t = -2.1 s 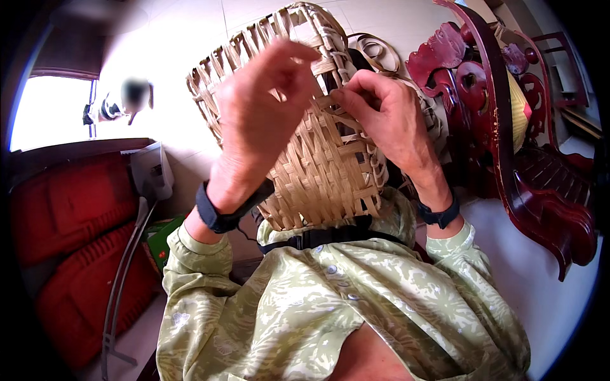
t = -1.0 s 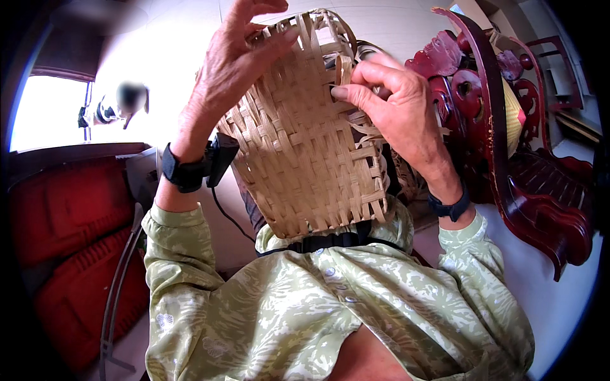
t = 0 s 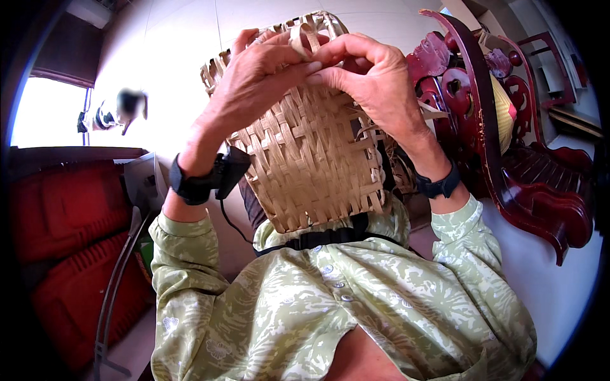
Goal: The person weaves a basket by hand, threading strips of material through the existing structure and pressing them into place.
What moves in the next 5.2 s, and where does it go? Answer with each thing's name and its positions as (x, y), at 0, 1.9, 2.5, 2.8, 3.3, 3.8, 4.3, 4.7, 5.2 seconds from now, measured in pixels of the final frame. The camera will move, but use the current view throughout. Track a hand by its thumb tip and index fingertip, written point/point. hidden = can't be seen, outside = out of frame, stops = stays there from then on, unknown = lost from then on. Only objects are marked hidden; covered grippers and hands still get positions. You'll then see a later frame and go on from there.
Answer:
long tan weaving strip: (305, 40) (403, 23) (368, 93) (351, 54) (345, 60) (358, 72) (344, 64) (347, 70) (334, 49)
left hand: (315, 74)/(310, 68) (341, 61)/(330, 61) (325, 72)/(329, 62) (314, 51)/(321, 39) (328, 61)/(321, 47) (321, 58)/(316, 49) (323, 58)/(312, 49) (322, 56)/(314, 44) (320, 50)/(318, 47)
right hand: (314, 79)/(314, 60) outside/(521, 9) (363, 88)/(364, 87) (362, 61)/(370, 67) (355, 64)/(368, 68) (368, 81)/(377, 88) (355, 75)/(368, 87) (365, 85)/(373, 101) (340, 56)/(348, 61)

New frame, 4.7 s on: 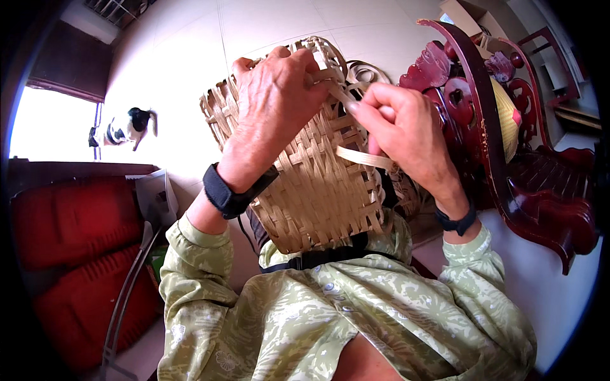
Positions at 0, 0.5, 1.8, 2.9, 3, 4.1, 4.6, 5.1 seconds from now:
long tan weaving strip: (341, 95) (328, 74) (387, 102) (314, 61) (315, 60) (319, 61) (318, 57) (358, 89)
left hand: (317, 81)/(309, 70) (314, 76)/(312, 73) (313, 79)/(306, 62) (311, 82)/(307, 75) (312, 81)/(309, 73) (311, 76)/(306, 71) (310, 75)/(303, 72) (312, 81)/(298, 45)
right hand: (358, 110)/(368, 125) (333, 82)/(343, 86) (326, 68)/(323, 75) (326, 73)/(318, 66) (324, 72)/(314, 65) (325, 57)/(330, 57) (325, 67)/(327, 63) (308, 70)/(310, 76)

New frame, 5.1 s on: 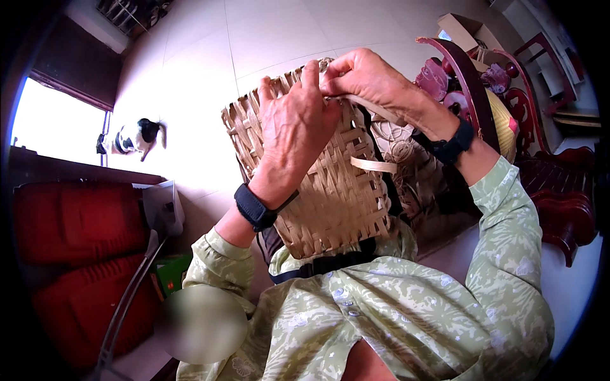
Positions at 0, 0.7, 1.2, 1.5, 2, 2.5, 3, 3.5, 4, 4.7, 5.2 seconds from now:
woven tan basket: (316, 160) (310, 158) (314, 92) (360, 72) (354, 93) (319, 140) (312, 151) (314, 146) stops
long tan weaving strip: (367, 105) (308, 56) (282, 21) (285, 14) (289, 112) (299, 194) (315, 229) (325, 241) (307, 262) (312, 268) (317, 253)
left hand: (326, 97)/(314, 65) (299, 67)/(298, 62) (253, 35)/(249, 29) (280, 69)/(281, 62) (342, 174)/(328, 154) (324, 221)/(323, 210) (313, 204)/(304, 215) (342, 289)/(342, 280) (297, 214)/(313, 221) (303, 237)/(311, 246) (298, 217)/(318, 221)
right hand: (322, 87)/(324, 93) (321, 52)/(324, 56) (289, 31)/(292, 41) (282, 69)/(294, 60) (273, 158)/(296, 159) (293, 237)/(291, 228) (303, 279)/(304, 275) (306, 210)/(315, 229) (336, 318)/(344, 313) (320, 229)/(326, 245) (340, 287)/(349, 292)

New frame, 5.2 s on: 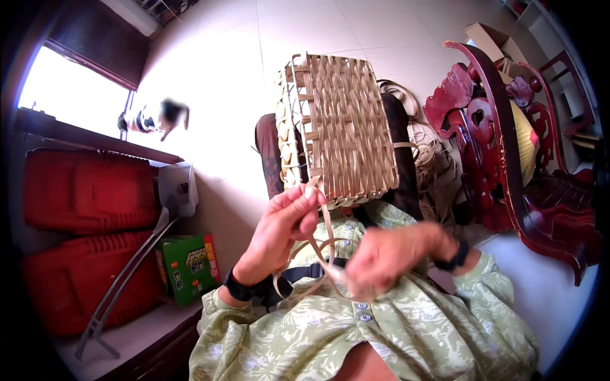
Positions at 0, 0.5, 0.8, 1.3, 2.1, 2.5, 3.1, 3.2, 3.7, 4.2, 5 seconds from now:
long tan weaving strip: (329, 238) (340, 238) (330, 242) (348, 232) (331, 207) (353, 227) (349, 220) (334, 203) (343, 192) (345, 227) (335, 229)
left hand: (312, 198)/(332, 206) (346, 303)/(354, 297) (305, 210)/(330, 221) (361, 285)/(365, 280) (328, 237)/(345, 239) (370, 280)/(372, 278) (369, 283)/(374, 276) (339, 237)/(355, 240) (350, 257)/(360, 263) (353, 252)/(358, 255) (325, 237)/(322, 243)
right hand: (348, 277)/(358, 285) (320, 183)/(325, 204) (358, 301)/(366, 300) (374, 194)/(379, 200) (349, 248)/(349, 258) (340, 186)/(340, 215) (342, 189)/(337, 212) (352, 242)/(353, 251) (349, 205)/(347, 223) (336, 191)/(336, 215) (332, 233)/(338, 249)

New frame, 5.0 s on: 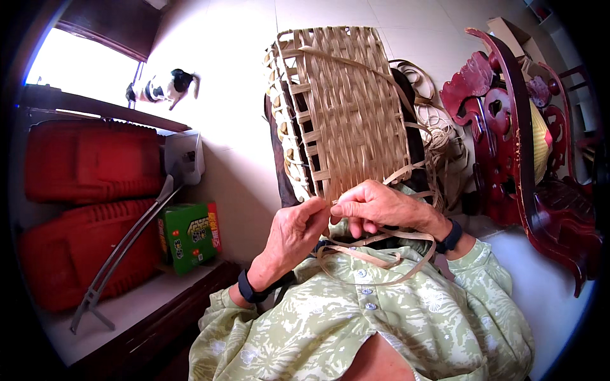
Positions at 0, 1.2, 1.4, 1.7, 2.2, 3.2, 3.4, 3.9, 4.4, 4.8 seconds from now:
long tan weaving strip: (338, 205) (452, 59) (404, 5) (433, 84) (388, 20) (330, 226) (323, 209) (330, 193) (332, 225) (335, 217)
left hand: (328, 212)/(325, 218) (303, 215)/(304, 215) (293, 216)/(292, 219) (293, 210)/(293, 216) (299, 205)/(297, 213) (338, 269)/(334, 269) (309, 221)/(324, 222) (338, 275)/(349, 276) (340, 279)/(343, 280) (316, 217)/(332, 222)

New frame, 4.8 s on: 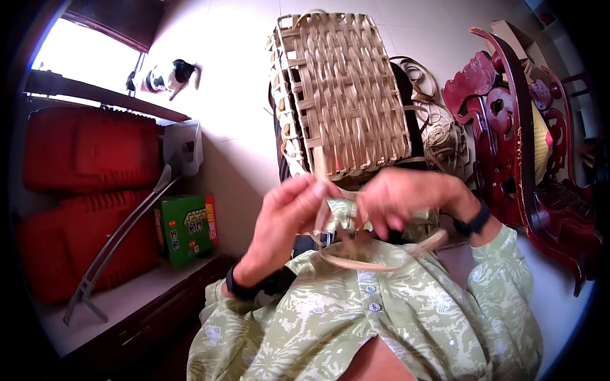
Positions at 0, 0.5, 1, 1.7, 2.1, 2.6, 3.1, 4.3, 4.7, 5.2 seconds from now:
woven tan basket: (340, 95) (340, 95) (340, 95) (340, 95) (340, 95) (340, 120) (333, 100) (330, 105) (333, 116) (324, 85)
long tan weaving strip: (345, 195) (358, 209) (364, 236) (353, 179) (411, 195) (447, 207) (316, 162) (313, 154) (318, 160) (314, 164)
left hand: (326, 194)/(341, 201) (335, 182)/(349, 187) (326, 156)/(347, 169) (375, 202)/(379, 217) (282, 164)/(289, 154) (316, 153)/(328, 154) (309, 123)/(315, 132) (304, 140)/(309, 145) (300, 141)/(310, 144) (299, 147)/(306, 149)
right hand: (362, 212)/(361, 227) (385, 222)/(386, 237) (416, 268)/(413, 275) (388, 191)/(380, 212) (488, 250)/(485, 254) (542, 162)/(545, 154) (334, 155)/(326, 162) (321, 165)/(312, 180) (320, 168)/(312, 175) (312, 168)/(309, 177)

